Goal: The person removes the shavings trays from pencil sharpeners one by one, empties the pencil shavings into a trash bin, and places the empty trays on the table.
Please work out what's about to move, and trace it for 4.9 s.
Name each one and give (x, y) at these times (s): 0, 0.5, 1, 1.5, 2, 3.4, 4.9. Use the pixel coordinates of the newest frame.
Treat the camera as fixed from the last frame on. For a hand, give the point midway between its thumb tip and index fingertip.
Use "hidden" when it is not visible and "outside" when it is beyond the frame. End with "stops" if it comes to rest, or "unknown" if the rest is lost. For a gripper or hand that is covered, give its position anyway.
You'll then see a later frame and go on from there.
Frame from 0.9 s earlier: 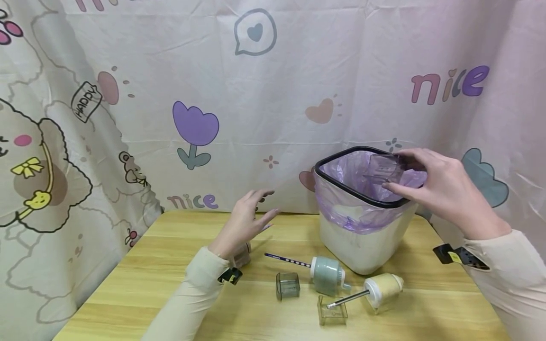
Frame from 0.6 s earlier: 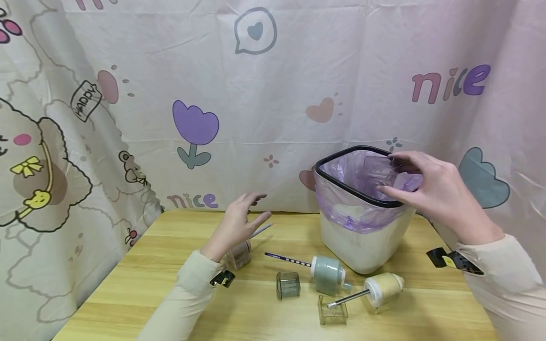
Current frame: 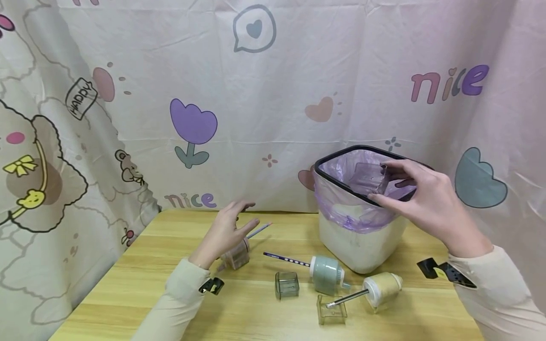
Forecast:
clear pinkish shavings tray: (370, 179) (363, 181) (349, 190) (321, 212) (292, 231) (250, 272) (241, 284)
left hand: (251, 213) (243, 221) (234, 227) (229, 230) (224, 231) (215, 241) (216, 248)
right hand: (376, 183) (372, 185) (355, 194) (326, 218) (294, 235) (249, 273) (242, 285)

